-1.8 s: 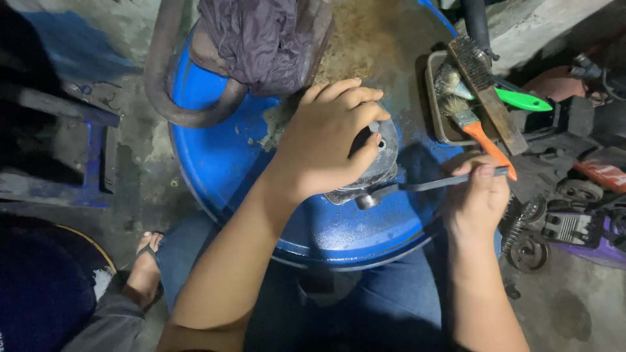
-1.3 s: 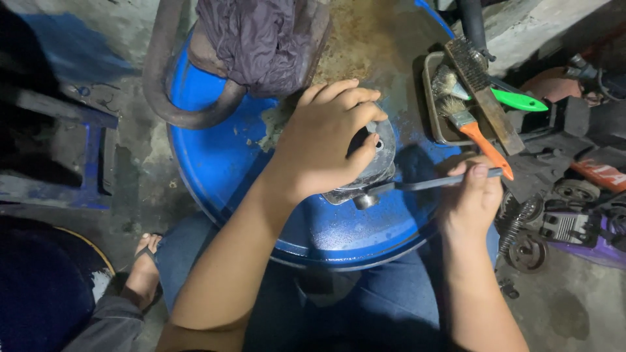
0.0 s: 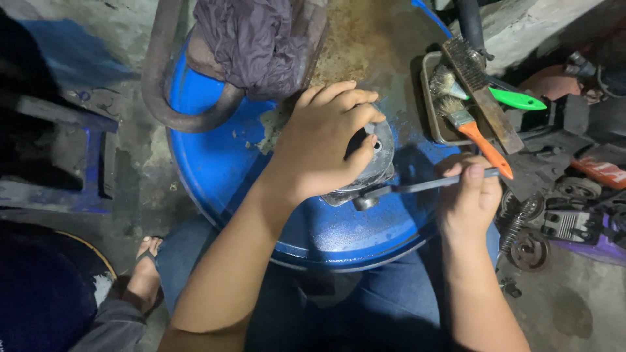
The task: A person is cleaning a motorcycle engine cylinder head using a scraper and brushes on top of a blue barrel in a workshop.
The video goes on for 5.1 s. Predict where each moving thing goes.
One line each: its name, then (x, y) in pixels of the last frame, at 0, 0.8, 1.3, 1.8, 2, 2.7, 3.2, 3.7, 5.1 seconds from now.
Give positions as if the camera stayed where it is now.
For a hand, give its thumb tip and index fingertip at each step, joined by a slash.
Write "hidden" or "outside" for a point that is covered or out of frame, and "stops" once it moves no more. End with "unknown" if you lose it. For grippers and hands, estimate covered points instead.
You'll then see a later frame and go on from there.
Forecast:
grey metal scraper: (430, 185) (418, 185) (412, 188) (392, 195) (390, 195) (386, 201) (427, 182) (424, 187) (438, 182)
right hand: (474, 167)/(451, 176) (463, 166)/(438, 174) (456, 172)/(432, 179) (429, 178)/(409, 186) (427, 180)/(413, 187) (420, 184)/(400, 188) (472, 163)/(446, 170) (469, 168)/(441, 178) (485, 166)/(457, 167)

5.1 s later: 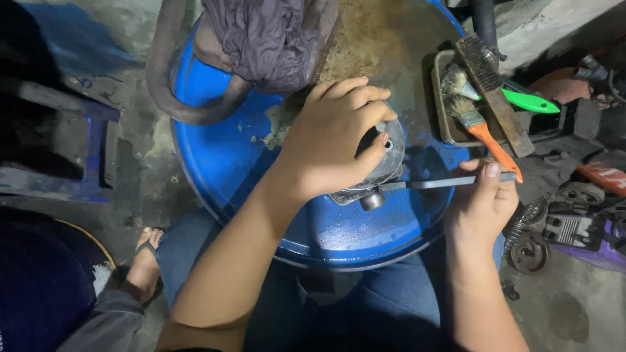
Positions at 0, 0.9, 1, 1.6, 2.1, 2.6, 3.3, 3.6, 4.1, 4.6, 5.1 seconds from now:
grey metal scraper: (446, 182) (409, 194) (424, 189) (412, 196) (475, 170) (477, 172) (462, 185) (445, 203) (447, 259) (446, 250) (497, 162)
left hand: (382, 135)/(392, 120) (396, 173)/(394, 119) (393, 158)/(393, 121) (380, 132)/(392, 121) (384, 136)/(392, 122) (385, 118)/(398, 102) (395, 114)/(406, 117) (393, 117)/(401, 119) (393, 112)/(397, 117) (395, 117)/(397, 116) (392, 118)/(392, 118)
right hand: (496, 168)/(466, 167) (455, 175)/(427, 178) (470, 172)/(440, 174) (455, 183)/(424, 179) (535, 169)/(504, 165) (539, 176)/(500, 172) (502, 180)/(484, 182) (417, 202)/(427, 189) (412, 269)/(430, 244) (437, 306)/(433, 276) (494, 157)/(467, 159)

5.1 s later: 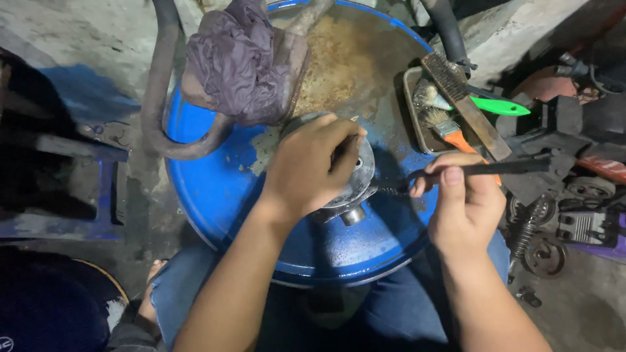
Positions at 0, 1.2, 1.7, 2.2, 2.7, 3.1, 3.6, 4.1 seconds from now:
grey metal scraper: (460, 172) (412, 164) (416, 162) (412, 164) (428, 150) (427, 151) (412, 160) (425, 146)
right hand: (454, 168)/(434, 172) (413, 161)/(400, 164) (419, 158)/(404, 161) (412, 158)/(398, 164) (430, 143)/(416, 149) (429, 142)/(414, 148) (409, 153)/(397, 160) (428, 136)/(415, 141)

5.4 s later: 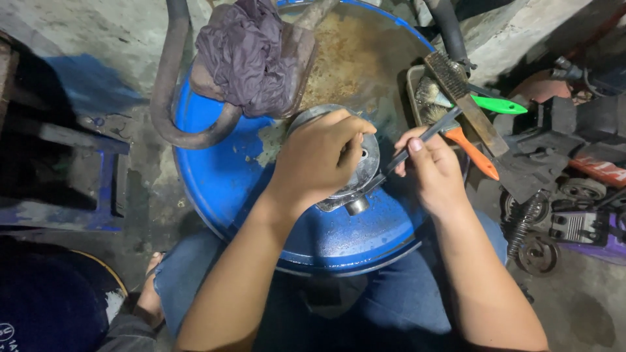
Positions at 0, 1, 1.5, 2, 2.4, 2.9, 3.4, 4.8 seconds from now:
grey metal scraper: (412, 150) (413, 153) (416, 152) (431, 143) (427, 147) (415, 155) (425, 146) (428, 147)
left hand: (358, 135)/(370, 133) (367, 137)/(365, 145) (363, 134)/(364, 142) (355, 139)/(369, 135) (359, 140)/(369, 136) (366, 138)/(365, 142) (346, 139)/(370, 129) (351, 140)/(368, 136)
right hand: (413, 142)/(398, 146) (413, 145)/(400, 153) (416, 145)/(405, 151) (432, 135)/(418, 142) (426, 138)/(413, 146) (414, 145)/(402, 154) (426, 136)/(411, 144) (432, 138)/(417, 144)

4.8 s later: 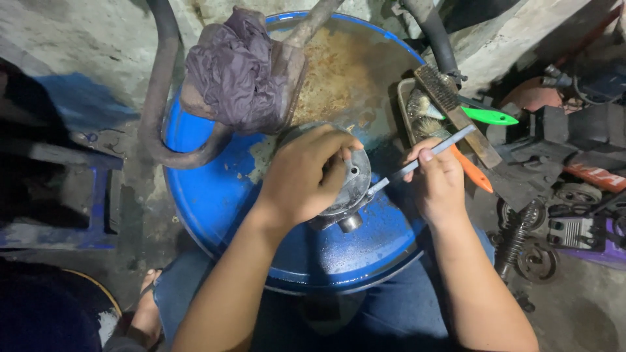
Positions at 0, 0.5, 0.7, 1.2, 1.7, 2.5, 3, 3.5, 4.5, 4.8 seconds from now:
grey metal scraper: (420, 160) (413, 167) (416, 163) (418, 164) (421, 165) (416, 189) (404, 209) (392, 214) (419, 208) (396, 214)
right hand: (422, 151)/(409, 157) (413, 159)/(399, 165) (420, 155)/(405, 159) (422, 156)/(407, 163) (426, 156)/(411, 164) (424, 182)/(409, 182) (408, 206)/(393, 200) (394, 209)/(380, 206) (429, 197)/(409, 199) (403, 206)/(390, 207)

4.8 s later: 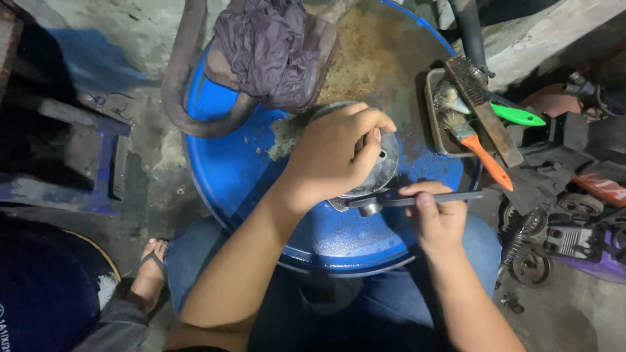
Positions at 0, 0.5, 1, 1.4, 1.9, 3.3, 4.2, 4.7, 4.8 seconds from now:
grey metal scraper: (414, 200) (428, 199) (426, 204) (430, 202) (420, 207) (414, 198) (409, 198) (412, 198) (434, 189)
left hand: (372, 136)/(389, 134) (373, 135)/(390, 133) (374, 134)/(390, 131) (374, 135)/(391, 132) (374, 135)/(390, 133) (379, 132)/(390, 135) (390, 150)/(379, 147) (390, 152)/(359, 155) (393, 152)/(357, 156)
right hand: (422, 193)/(407, 193) (435, 190)/(418, 192) (436, 196)/(415, 196) (443, 193)/(425, 194) (429, 200)/(411, 200) (418, 191)/(401, 194) (414, 190)/(398, 191) (414, 189)/(400, 189) (447, 178)/(427, 178)

